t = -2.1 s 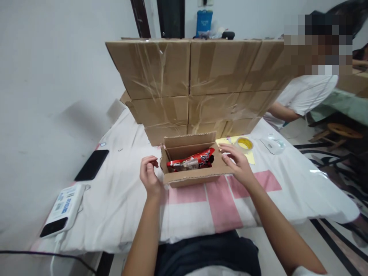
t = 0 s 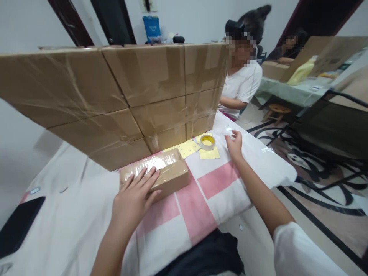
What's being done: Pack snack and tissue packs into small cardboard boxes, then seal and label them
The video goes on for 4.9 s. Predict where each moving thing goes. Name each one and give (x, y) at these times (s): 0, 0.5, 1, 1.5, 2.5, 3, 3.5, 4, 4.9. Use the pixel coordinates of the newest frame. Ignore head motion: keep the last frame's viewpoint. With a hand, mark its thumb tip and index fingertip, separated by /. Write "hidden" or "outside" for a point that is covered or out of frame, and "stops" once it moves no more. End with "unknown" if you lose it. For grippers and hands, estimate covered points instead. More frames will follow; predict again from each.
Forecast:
small cardboard box: (155, 175) (151, 178) (141, 177) (141, 177) (141, 177) (141, 177) (141, 177) (141, 177) (147, 174)
white tape dispenser: (231, 133) (226, 137) (218, 158) (214, 163) (216, 165) (238, 132) (231, 138) stops
strip of clear tape: hidden hidden hidden hidden (201, 175) (192, 184) (183, 185) (166, 204) (132, 167)
left hand: (160, 190)/(160, 169) (184, 182)/(188, 169) (210, 160)/(208, 160) (209, 164)/(209, 169) (200, 174)/(197, 180) (192, 180)/(191, 186) (182, 184)/(180, 187) (161, 202)/(161, 204) (139, 187)/(133, 165)
right hand: (225, 136)/(230, 130) (225, 143)/(225, 134) (220, 162)/(212, 154) (218, 165)/(209, 160) (226, 168)/(215, 157) (236, 135)/(241, 130) (222, 139)/(225, 133) (165, 200)/(163, 195) (130, 166)/(137, 168)

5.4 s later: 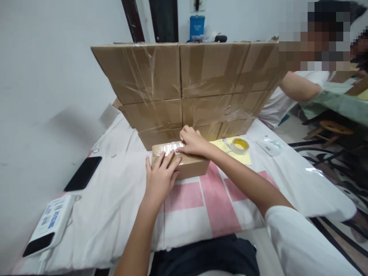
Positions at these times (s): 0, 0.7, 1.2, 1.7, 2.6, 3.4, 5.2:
small cardboard box: (181, 159) (179, 162) (179, 161) (178, 160) (178, 160) (174, 167) (313, 113)
small blue-edged label sticker: hidden hidden (251, 133) (212, 160) (207, 161) (201, 179) hidden
left hand: (175, 170)/(181, 157) (176, 172)/(182, 161) (175, 171)/(182, 160) (176, 172)/(182, 160) (175, 173)/(183, 159) (202, 181)/(197, 167) (220, 188)/(225, 189)
right hand: (177, 147)/(182, 142) (256, 135)/(257, 132) (250, 135)/(247, 138) (209, 159)/(210, 166) (206, 160)/(206, 159) (201, 175)/(201, 166) (316, 121)/(355, 111)

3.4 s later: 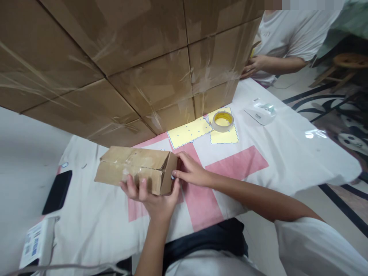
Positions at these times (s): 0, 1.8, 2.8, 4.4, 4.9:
small cardboard box: (139, 170) (333, 41) (260, 77) hidden hidden
left hand: (174, 179)/(146, 177) (195, 183)/(200, 183) (192, 178)/(196, 180) unknown
right hand: (171, 173)/(172, 161) (329, 58)/outside (254, 77)/(285, 58) (88, 115)/(93, 105) (92, 112)/(99, 110)

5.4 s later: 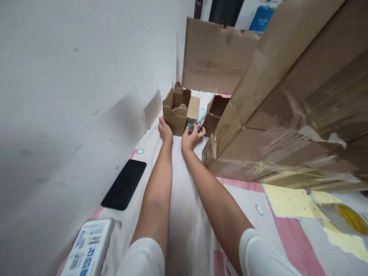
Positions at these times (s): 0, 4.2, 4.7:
pink and blue tissue pack: (197, 122) (313, 262) (281, 246)
right hand: (189, 128)/(193, 124) outside/(324, 251) (307, 272)/(280, 233)

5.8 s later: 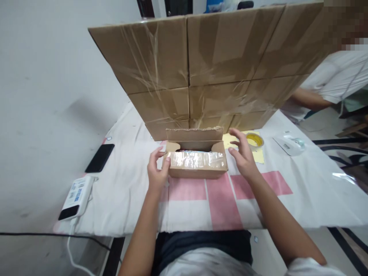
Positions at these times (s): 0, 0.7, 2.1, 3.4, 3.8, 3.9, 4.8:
white tape dispenser: (289, 145) (292, 145) (257, 180) (259, 224) (314, 193) (314, 173) (285, 142)
strip of clear tape: hidden hidden hidden (228, 225) (189, 206) (187, 202) (193, 185)
left hand: (167, 158)/(163, 147) (195, 169)/(198, 151) (239, 185)/(239, 189) (231, 227)/(219, 224) (190, 210)/(180, 214) (189, 208)/(178, 212) (193, 193)/(183, 201)
right hand: (229, 146)/(228, 128) (284, 149)/(299, 146) (262, 184)/(250, 178) (283, 247)/(268, 205) (308, 207)/(315, 188) (311, 182)/(328, 172) (260, 161)/(262, 162)

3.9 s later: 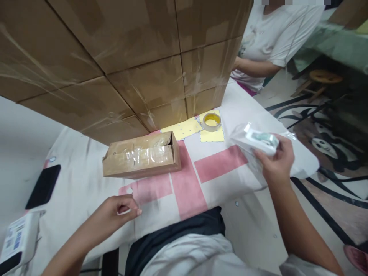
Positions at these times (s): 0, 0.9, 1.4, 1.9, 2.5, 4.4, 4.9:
small cardboard box: (142, 156) (142, 156) (142, 156) (145, 157) (154, 154) (186, 149) (196, 148)
white tape dispenser: (256, 140) (241, 113) stops
strip of clear tape: (144, 205) (141, 189) (135, 196) (125, 157) (140, 153) hidden hidden
left hand: (145, 212)/(135, 220) (138, 199)/(131, 209) (136, 200)/(135, 207) (113, 185)/(116, 177) (142, 172)/(140, 162) (89, 154)/(94, 152) (106, 137)/(106, 138)
right hand: (253, 150)/(267, 137) (207, 143)/(209, 144) (129, 189)/(136, 192) (117, 152)/(130, 151) (140, 144)/(144, 148) (185, 166)/(185, 162) (193, 166)/(197, 160)

